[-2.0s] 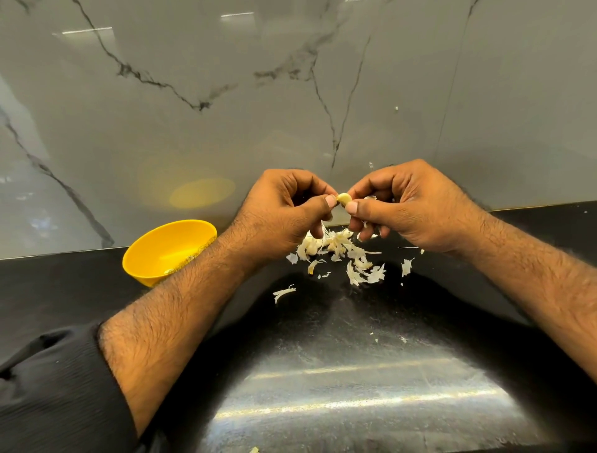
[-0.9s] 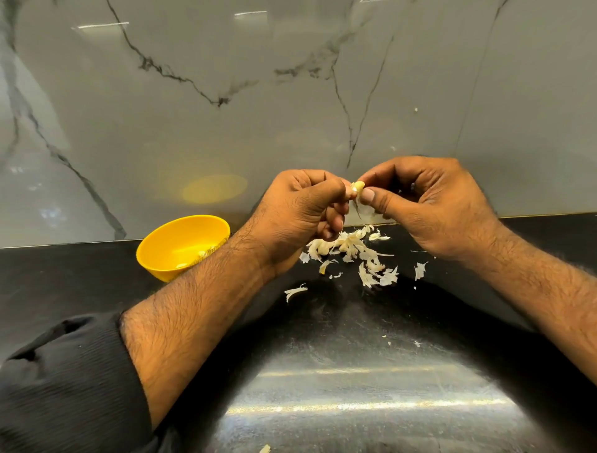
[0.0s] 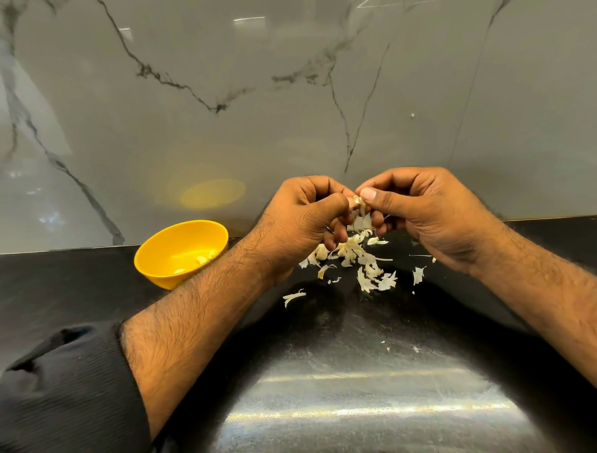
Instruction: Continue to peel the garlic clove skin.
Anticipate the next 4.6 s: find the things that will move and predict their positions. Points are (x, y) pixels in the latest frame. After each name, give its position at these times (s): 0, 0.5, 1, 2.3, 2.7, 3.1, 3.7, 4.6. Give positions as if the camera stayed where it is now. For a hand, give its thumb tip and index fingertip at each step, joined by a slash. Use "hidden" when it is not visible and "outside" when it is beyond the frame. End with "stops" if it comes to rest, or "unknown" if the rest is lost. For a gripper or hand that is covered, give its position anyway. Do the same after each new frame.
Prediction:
garlic clove: (359, 202) (367, 190) (359, 194) (355, 198) (359, 196) (361, 196) (363, 200) (364, 189)
left hand: (342, 204)/(349, 211) (352, 202)/(348, 199) (367, 209)/(354, 198) (345, 196)/(344, 206) (341, 195)/(346, 206) (344, 201)/(350, 210) (350, 204)/(352, 215) (345, 191)/(343, 202)
right hand: (371, 198)/(359, 197) (385, 185)/(373, 180) (373, 189)/(370, 190) (371, 200)/(364, 200) (372, 204)/(364, 194) (373, 205)/(366, 196) (371, 197)/(361, 205) (372, 200)/(359, 200)

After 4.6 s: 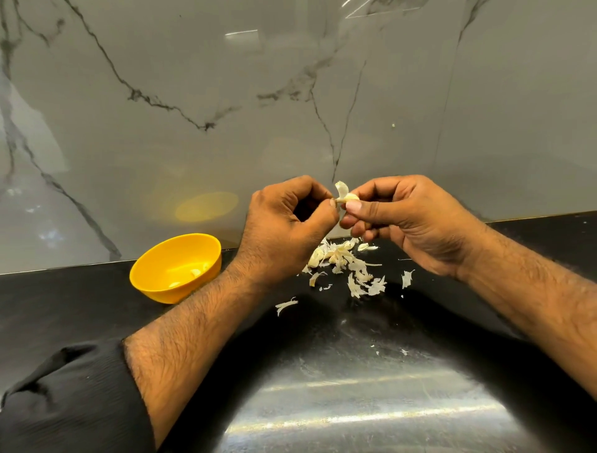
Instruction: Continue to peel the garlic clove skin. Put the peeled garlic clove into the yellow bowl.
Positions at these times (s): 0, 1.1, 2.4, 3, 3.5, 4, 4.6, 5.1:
garlic clove: (349, 198) (356, 199) (339, 217) (349, 225) (345, 221) (351, 225) (358, 218) (364, 223)
curled piece of garlic skin: hidden hidden hidden (335, 209) (333, 209) (320, 215) (332, 320) (332, 320)
left hand: (331, 200)/(329, 211) (322, 208)/(321, 213) (331, 219)/(333, 229) (330, 213)/(333, 227) (327, 215)/(332, 224) (331, 237)/(316, 231) (327, 228)/(328, 215) (328, 221)/(323, 216)
right hand: (356, 208)/(346, 209) (368, 204)/(359, 202) (349, 210)/(345, 212) (359, 214)/(350, 216) (352, 225)/(348, 217) (359, 222)/(348, 219) (359, 214)/(350, 222) (353, 238)/(350, 228)

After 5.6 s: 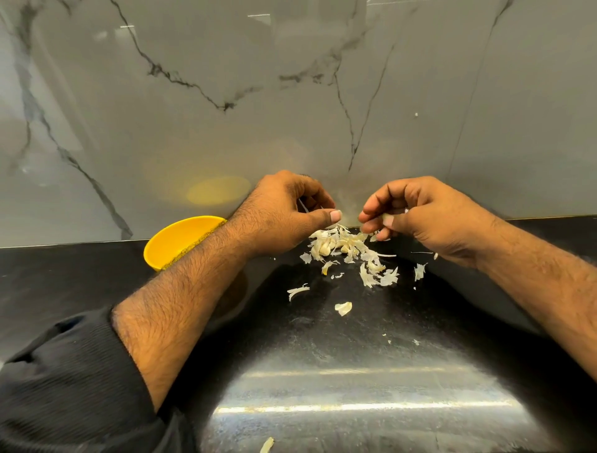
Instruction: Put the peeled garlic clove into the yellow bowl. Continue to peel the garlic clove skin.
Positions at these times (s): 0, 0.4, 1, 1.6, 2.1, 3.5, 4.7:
left hand: (339, 210)/(332, 207) (337, 208)/(330, 204) (333, 203)/(326, 199) (337, 209)/(330, 204) (336, 210)/(329, 203) (289, 187)/(273, 197) (310, 196)/(311, 191)
right hand: (392, 226)/(369, 217) (376, 205)/(366, 207) (372, 240)/(360, 222) (399, 247)/(386, 239) (396, 247)/(385, 245) (346, 209)/(346, 207) (317, 246)/(315, 237)

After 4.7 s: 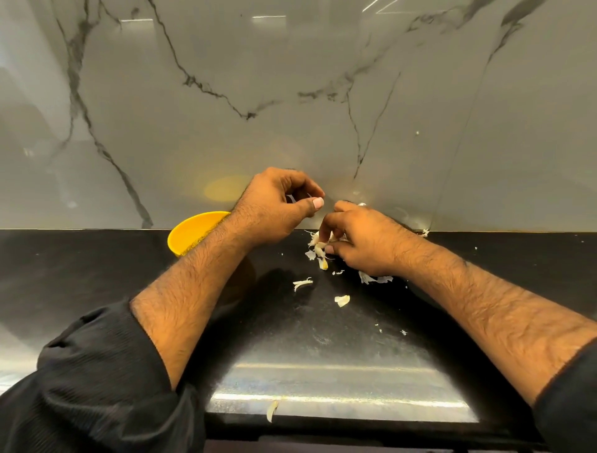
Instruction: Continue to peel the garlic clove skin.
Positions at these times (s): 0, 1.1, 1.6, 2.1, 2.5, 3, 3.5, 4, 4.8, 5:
left hand: (318, 199)/(319, 195) (327, 206)/(327, 203) (317, 198)/(317, 196) (330, 200)/(327, 199) (339, 184)/(338, 188) (347, 195)/(342, 198) (350, 201)/(344, 203) (357, 208)/(349, 209) (360, 213)/(352, 214) (360, 213)/(352, 214)
right hand: (321, 245)/(320, 237) (349, 219)/(346, 218) (323, 241)/(326, 233) (353, 216)/(348, 208) (367, 228)/(358, 224) (369, 225)/(357, 219) (373, 231)/(373, 221) (385, 245)/(374, 233) (389, 244)/(385, 238) (384, 240)/(383, 235)

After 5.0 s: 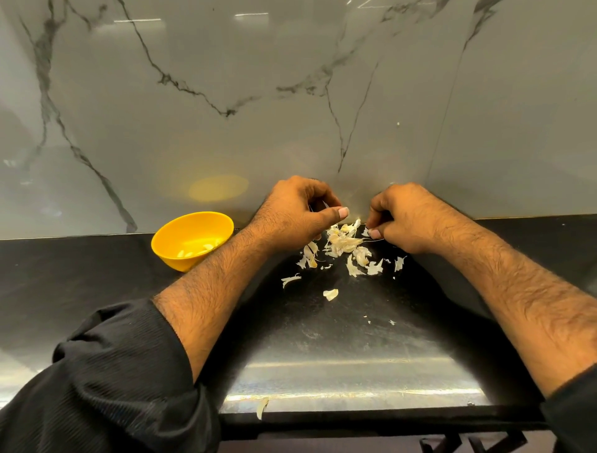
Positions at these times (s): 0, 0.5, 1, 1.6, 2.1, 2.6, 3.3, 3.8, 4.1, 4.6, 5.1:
left hand: (345, 206)/(338, 208) (345, 207)/(338, 208) (344, 207)/(337, 207) (339, 210)/(334, 202) (337, 204)/(334, 204) (333, 206)/(335, 205) (330, 201)/(332, 205) (335, 201)/(334, 203) (333, 200)/(334, 207) (339, 201)/(334, 198) (332, 203)/(335, 196)
right hand: (372, 232)/(370, 228) (376, 235)/(371, 233) (376, 236)/(369, 236) (363, 208)/(356, 204) (357, 204)/(354, 202) (352, 202)/(351, 200) (349, 199)/(351, 202) (352, 205)/(352, 206) (350, 206)/(348, 206) (352, 203)/(348, 203) (353, 201)/(348, 202)

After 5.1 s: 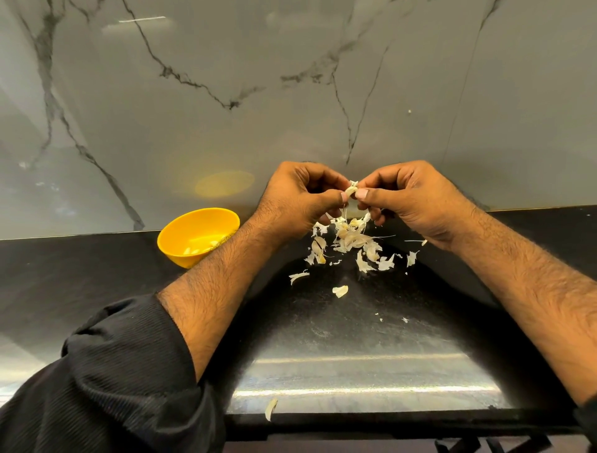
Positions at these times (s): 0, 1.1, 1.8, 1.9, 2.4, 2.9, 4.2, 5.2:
garlic clove: (351, 190) (352, 197) (352, 187) (352, 188) (355, 201) (355, 205) (348, 193) (334, 173)
left hand: (340, 197)/(344, 190) (347, 209)/(347, 200) (342, 198)/(344, 189) (340, 197)/(343, 189) (342, 203)/(347, 202) (340, 205)/(347, 202) (337, 192)/(339, 180) (321, 174)/(327, 173)
right hand: (362, 194)/(357, 195) (358, 191)/(358, 197) (362, 204)/(366, 212) (363, 193)/(371, 203) (362, 189)/(360, 194) (362, 195)/(362, 202) (358, 192)/(352, 200) (368, 181)/(360, 192)

